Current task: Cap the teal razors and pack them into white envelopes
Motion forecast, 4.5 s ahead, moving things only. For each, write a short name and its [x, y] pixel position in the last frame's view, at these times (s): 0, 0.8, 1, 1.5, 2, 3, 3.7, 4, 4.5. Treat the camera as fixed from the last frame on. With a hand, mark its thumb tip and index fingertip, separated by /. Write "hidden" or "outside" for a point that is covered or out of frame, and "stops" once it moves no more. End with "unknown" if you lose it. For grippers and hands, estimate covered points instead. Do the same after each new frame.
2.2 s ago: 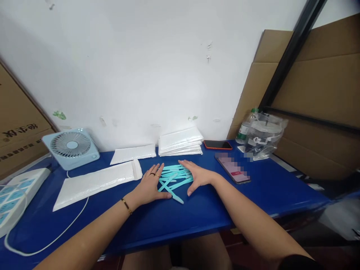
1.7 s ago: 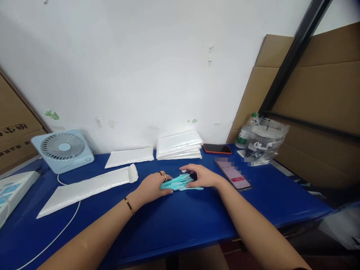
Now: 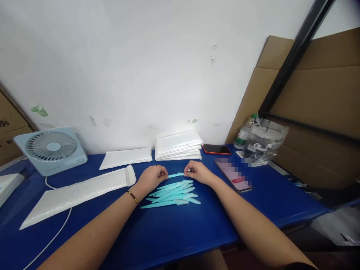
teal razor: hidden hidden hidden [175, 184] [167, 175] hidden hidden hidden hidden
teal razor: hidden hidden hidden hidden hidden hidden [176, 191] [172, 180] hidden
left hand: [168, 177]/[166, 177] [167, 180]/[166, 183] [164, 177]/[163, 179] [170, 187]/[168, 189] [164, 178]/[162, 177] [169, 187]/[166, 189] [171, 190]/[168, 190] [166, 182]/[162, 185] [170, 181]/[166, 183]
right hand: [186, 175]/[185, 174] [187, 178]/[188, 177] [189, 174]/[190, 172] [185, 184]/[186, 182] [189, 175]/[190, 174] [189, 188]/[190, 185] [193, 192]/[192, 188] [194, 177]/[194, 176] [189, 178]/[191, 177]

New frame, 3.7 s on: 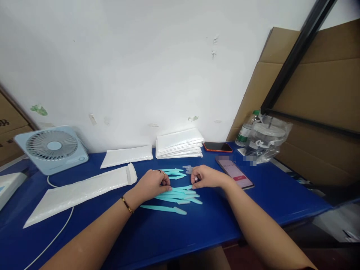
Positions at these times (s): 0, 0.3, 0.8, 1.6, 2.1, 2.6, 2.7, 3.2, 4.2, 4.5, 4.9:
teal razor: hidden hidden hidden [169, 201] [169, 201] [169, 201] [169, 201] [169, 201] [169, 201] [172, 196] [167, 178]
teal razor: [177, 189] [172, 179] hidden hidden hidden hidden hidden hidden hidden hidden hidden
teal razor: hidden hidden hidden hidden hidden [178, 193] [178, 193] [175, 185] hidden hidden hidden
left hand: [171, 188]/[168, 188] [166, 180]/[163, 183] [170, 180]/[167, 181] [163, 172]/[162, 175] [173, 194]/[170, 191] [167, 178]/[164, 181] [166, 176]/[164, 176] [170, 185]/[166, 188] [168, 185]/[164, 182] [172, 197]/[168, 197] [168, 179]/[164, 178]
right hand: [194, 190]/[193, 186] [195, 175]/[195, 174] [189, 176]/[192, 175] [195, 165]/[197, 164] [192, 177]/[193, 176] [191, 177]/[192, 177] [192, 173]/[194, 173] [192, 186]/[193, 184] [195, 173]/[195, 174] [190, 189]/[190, 187] [191, 173]/[193, 173]

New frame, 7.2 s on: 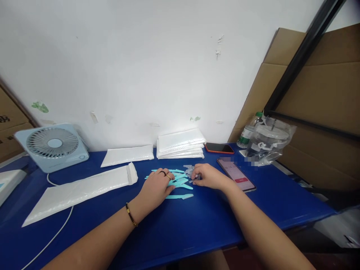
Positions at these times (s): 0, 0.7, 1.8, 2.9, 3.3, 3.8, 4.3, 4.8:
teal razor: hidden [173, 170] [169, 199] stops
left hand: [175, 186]/[174, 183] [171, 175]/[166, 182] [172, 186]/[172, 185] [167, 178]/[165, 181] [168, 182]/[168, 184] [169, 181]/[168, 184] [168, 185]/[166, 185] [167, 177]/[165, 180]
right hand: [195, 182]/[194, 181] [194, 170]/[190, 170] [197, 179]/[190, 182] [198, 179]/[194, 179] [195, 181]/[191, 181] [194, 184]/[189, 184] [195, 179]/[192, 178] [198, 173]/[198, 173]

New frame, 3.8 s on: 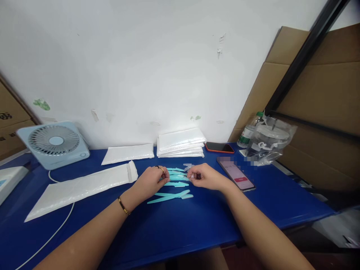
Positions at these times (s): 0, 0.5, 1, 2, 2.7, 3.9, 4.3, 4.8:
left hand: [169, 179]/[168, 182] [168, 184]/[166, 183] [167, 175]/[165, 178] [170, 183]/[168, 184] [165, 173]/[163, 177] [168, 181]/[168, 183] [164, 179]/[164, 181] [166, 175]/[164, 177]
right hand: [194, 182]/[189, 182] [195, 177]/[192, 176] [198, 171]/[198, 172] [192, 183]/[191, 182] [194, 166]/[193, 166] [197, 165]/[196, 166] [195, 172]/[194, 173] [193, 174]/[192, 174]

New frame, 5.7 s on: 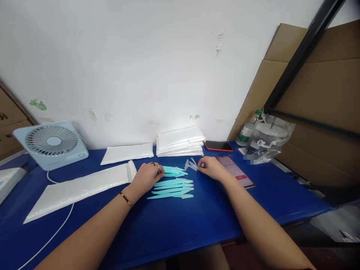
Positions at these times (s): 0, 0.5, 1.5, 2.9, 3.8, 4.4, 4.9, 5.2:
left hand: [164, 174]/[162, 176] [165, 171]/[163, 174] [163, 174]/[160, 177] [162, 173]/[160, 176] [162, 175]/[160, 178] [169, 179]/[167, 179] [161, 173]/[160, 173] [162, 173]/[160, 174]
right hand: [200, 168]/[199, 168] [191, 170]/[190, 171] [196, 170]/[190, 169] [194, 166]/[194, 165] [187, 171]/[186, 172] [188, 174]/[186, 173] [191, 167]/[189, 169] [191, 166]/[189, 167]

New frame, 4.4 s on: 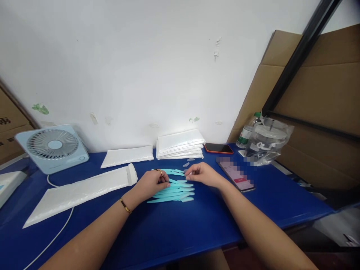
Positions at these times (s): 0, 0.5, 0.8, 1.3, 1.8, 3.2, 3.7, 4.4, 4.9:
left hand: [168, 182]/[167, 182] [161, 176]/[160, 176] [162, 176]/[160, 177] [164, 176]/[162, 177] [168, 180]/[165, 181] [174, 186]/[175, 176] [174, 185]/[174, 172] [173, 185]/[170, 170] [173, 185]/[170, 170]
right hand: [188, 177]/[186, 176] [191, 170]/[189, 172] [191, 169]/[189, 170] [188, 172]/[186, 173] [185, 179]/[184, 179] [188, 172]/[182, 173] [190, 166]/[186, 164] [191, 161]/[189, 160] [193, 161]/[191, 158]

